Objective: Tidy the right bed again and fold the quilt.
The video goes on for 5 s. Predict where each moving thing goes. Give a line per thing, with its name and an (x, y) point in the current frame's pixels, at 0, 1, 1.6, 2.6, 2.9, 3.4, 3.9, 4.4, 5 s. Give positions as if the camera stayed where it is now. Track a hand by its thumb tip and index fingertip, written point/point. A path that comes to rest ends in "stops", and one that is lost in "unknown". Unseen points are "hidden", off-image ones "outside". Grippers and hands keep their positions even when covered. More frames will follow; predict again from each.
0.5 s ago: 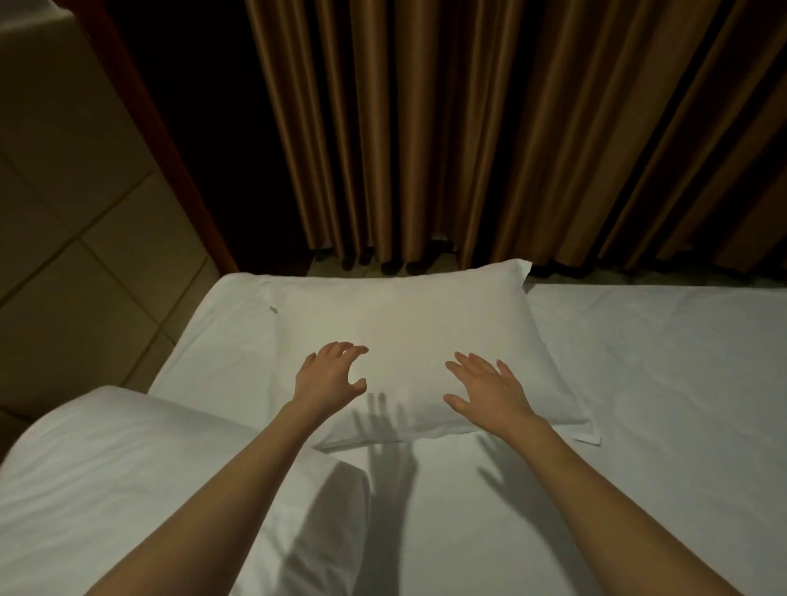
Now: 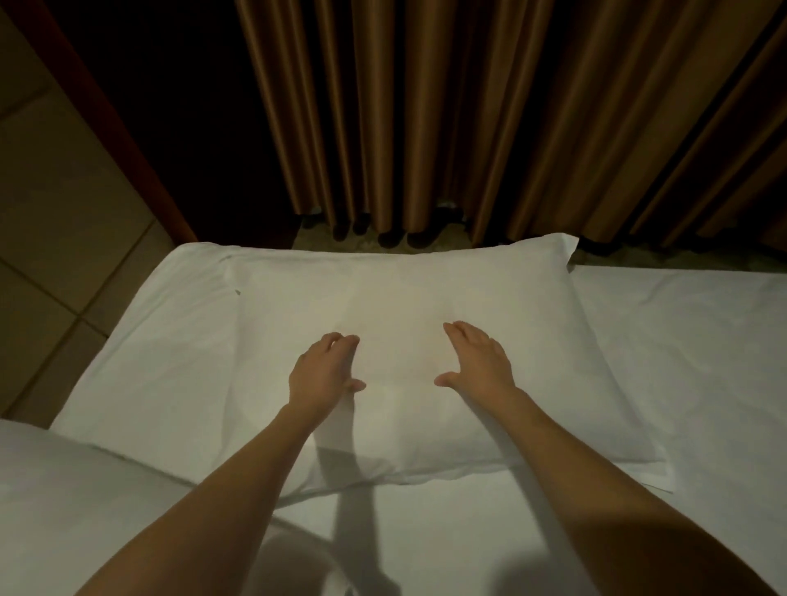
white pillow: (418, 362) (421, 375) outside hidden hidden hidden hidden outside hidden
left hand: (362, 380)/(353, 338) (369, 424)/(377, 426) (639, 479)/(667, 516) unknown
right hand: (433, 375)/(447, 319) (454, 433)/(463, 436) outside unknown

